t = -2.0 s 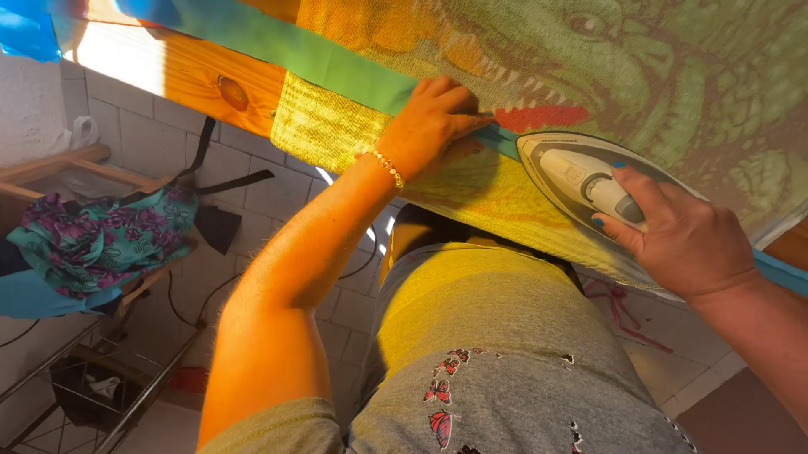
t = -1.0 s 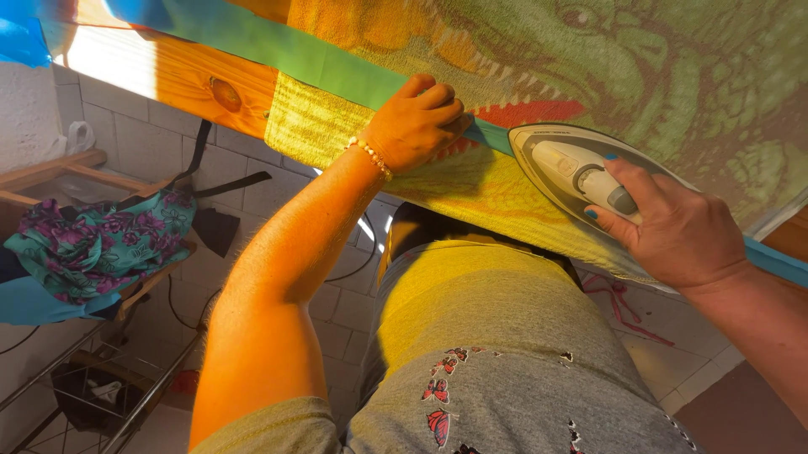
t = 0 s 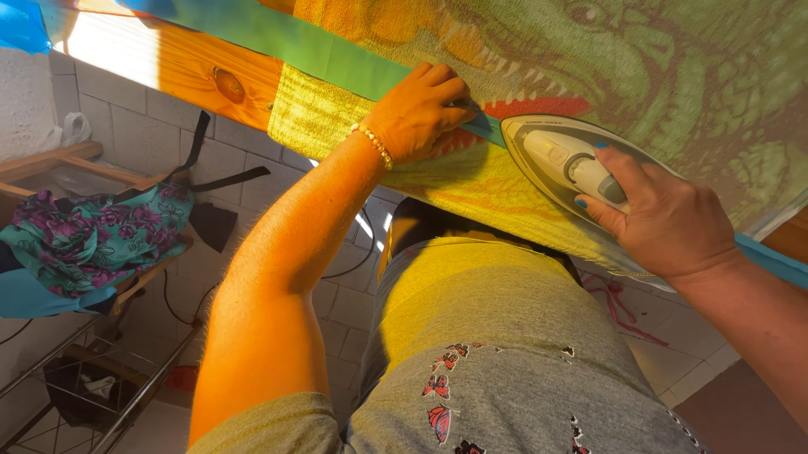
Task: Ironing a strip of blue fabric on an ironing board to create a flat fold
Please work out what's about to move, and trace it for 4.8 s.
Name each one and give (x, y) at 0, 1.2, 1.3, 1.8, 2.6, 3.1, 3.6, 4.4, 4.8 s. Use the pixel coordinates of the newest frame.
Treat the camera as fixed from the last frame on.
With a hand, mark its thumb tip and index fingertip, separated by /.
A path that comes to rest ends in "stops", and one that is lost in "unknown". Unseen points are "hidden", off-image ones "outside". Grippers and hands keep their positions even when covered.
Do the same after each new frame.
white and grey clothes iron: (588, 172) (570, 166) (564, 164) (547, 157) (553, 162) (548, 159) (548, 160) (508, 139) (498, 137)
long strip of blue fabric: (376, 77) (363, 75) (359, 74) (327, 59) (341, 69) (326, 59) (314, 57) (286, 42) (343, 81)
left hand: (463, 125)/(472, 115) (462, 112)/(443, 117) (460, 112)/(445, 116) (411, 112)/(426, 89) (294, 58)/(290, 69) (431, 122)/(440, 90) (396, 99)/(401, 94) (370, 88)/(366, 88) (320, 82)/(324, 52)
right hand: (589, 203)/(604, 149) (572, 198)/(584, 143) (569, 195)/(579, 143) (556, 189)/(564, 137) (555, 193)/(565, 139) (560, 194)/(564, 139) (561, 191)/(567, 139) (520, 170)/(520, 121) (511, 170)/(511, 118)

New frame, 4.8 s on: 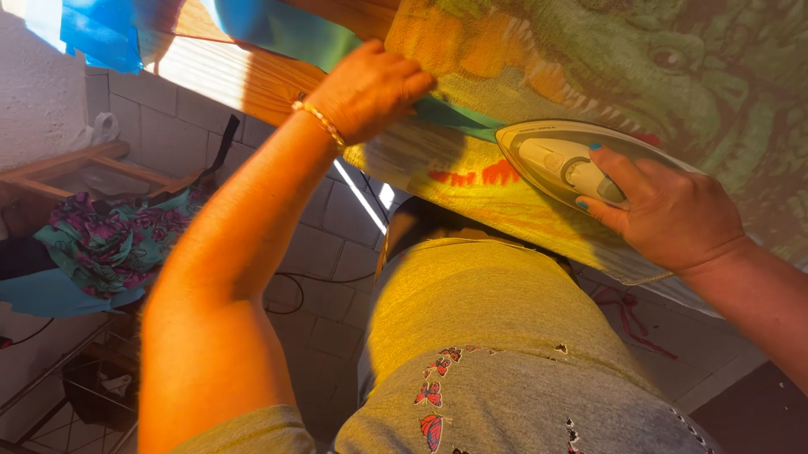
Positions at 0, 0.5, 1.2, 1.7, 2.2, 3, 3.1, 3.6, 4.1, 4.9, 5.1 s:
white and grey clothes iron: (585, 170) (590, 176) (581, 170) (581, 167) (574, 166) (570, 168) (572, 166) (572, 167) (573, 167) (569, 166) (566, 162)
long strip of blue fabric: (436, 111) (401, 95) (350, 72) (352, 51) (350, 53) (362, 58) (363, 55) (363, 59) (357, 56) stops
right hand: (595, 202)/(602, 154) (607, 206)/(611, 157) (597, 203)/(602, 154) (598, 200)/(601, 153) (588, 199)/(592, 151) (586, 199)/(590, 152) (585, 199)/(590, 152) (586, 199)/(590, 151) (587, 199)/(591, 151) (581, 196)/(587, 151) (577, 193)/(583, 147)

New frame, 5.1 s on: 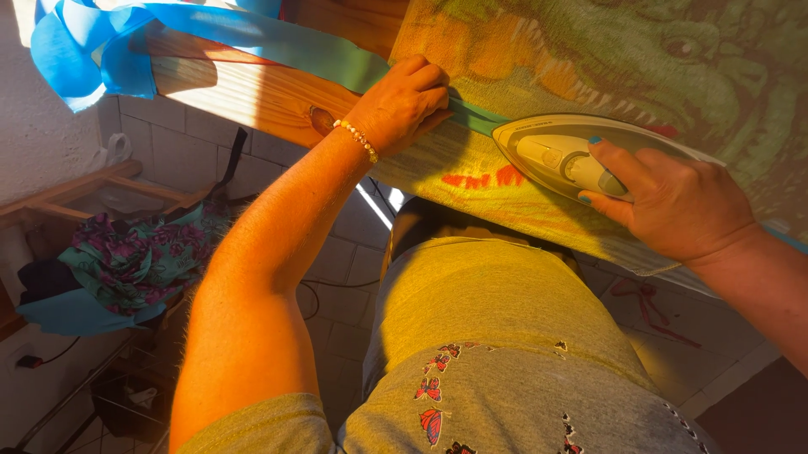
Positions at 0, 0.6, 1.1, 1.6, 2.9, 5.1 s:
white and grey clothes iron: (582, 163) (581, 163) (580, 163) (577, 161) (618, 182) (555, 152)
long strip of blue fabric: (366, 72) (341, 74) (337, 72) (335, 70) (382, 87) hidden
left hand: (452, 112)/(437, 107) (429, 92)/(427, 99) (426, 98)/(425, 99) (427, 99)/(426, 102) (476, 118)/(469, 117) unknown
right hand: (595, 193)/(599, 147) (594, 195)/(596, 147) (594, 195)/(596, 146) (590, 194)/(592, 145) (628, 216)/(641, 165) (562, 182)/(565, 132)

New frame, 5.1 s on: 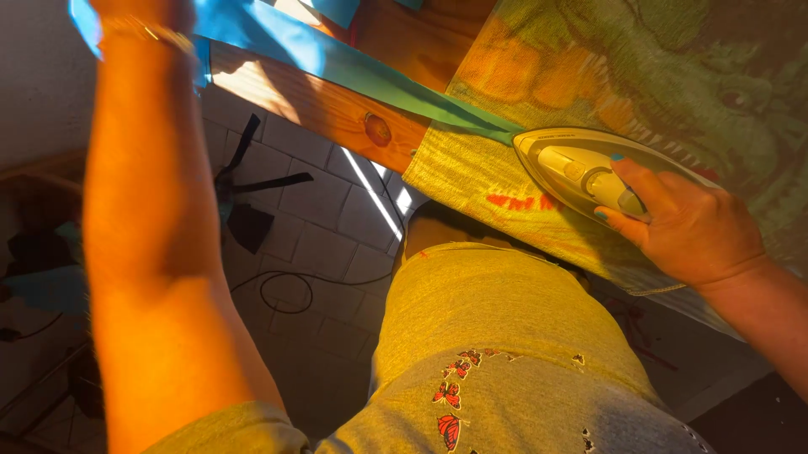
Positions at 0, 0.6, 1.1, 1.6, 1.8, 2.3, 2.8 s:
white and grey clothes iron: (603, 180) (599, 178) (600, 176) (594, 175) (602, 183) (727, 185) outside
long strip of blue fabric: hidden (378, 70) (371, 64) (417, 93) (423, 98) (540, 147) (615, 178)

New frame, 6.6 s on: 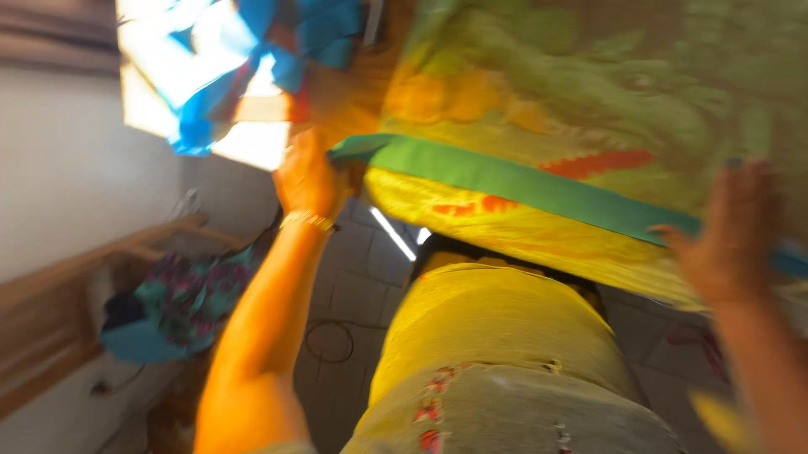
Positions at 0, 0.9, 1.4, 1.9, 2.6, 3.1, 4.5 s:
white and grey clothes iron: outside outside outside outside outside hidden (799, 250)
long strip of blue fabric: (505, 180) (547, 172) (552, 159) (609, 162) (631, 178) (619, 176) (606, 174)
right hand: (663, 225)/(731, 166) (634, 236)/(726, 199) (802, 238)/outside (704, 331)/(703, 324) outside unknown

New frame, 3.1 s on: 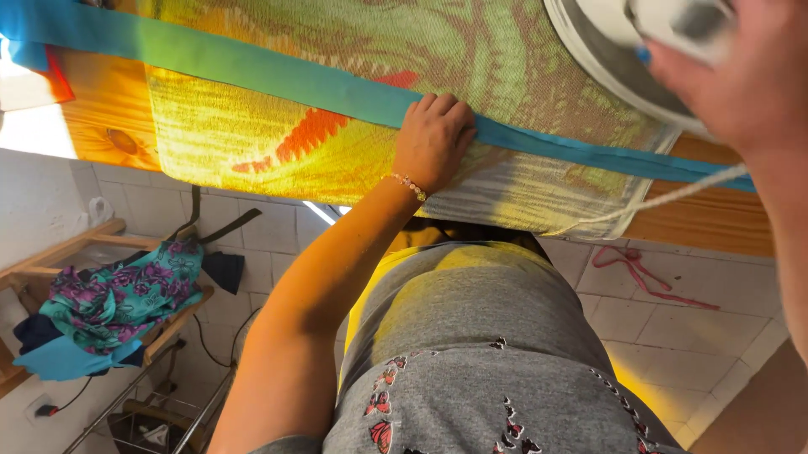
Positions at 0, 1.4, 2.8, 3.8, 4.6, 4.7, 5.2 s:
white and grey clothes iron: hidden (594, 153) (568, 148) (567, 146) (554, 144) stops
long strip of blue fabric: (385, 105) (375, 105) (276, 83) (267, 83) (355, 105) (352, 104) (326, 106)
left hand: (475, 133)/(465, 128) (462, 127)/(463, 122) (367, 110)/(362, 112) (363, 102)/(356, 103) (350, 111)/(339, 99) (344, 108)/(330, 86) (260, 85)/(248, 71)

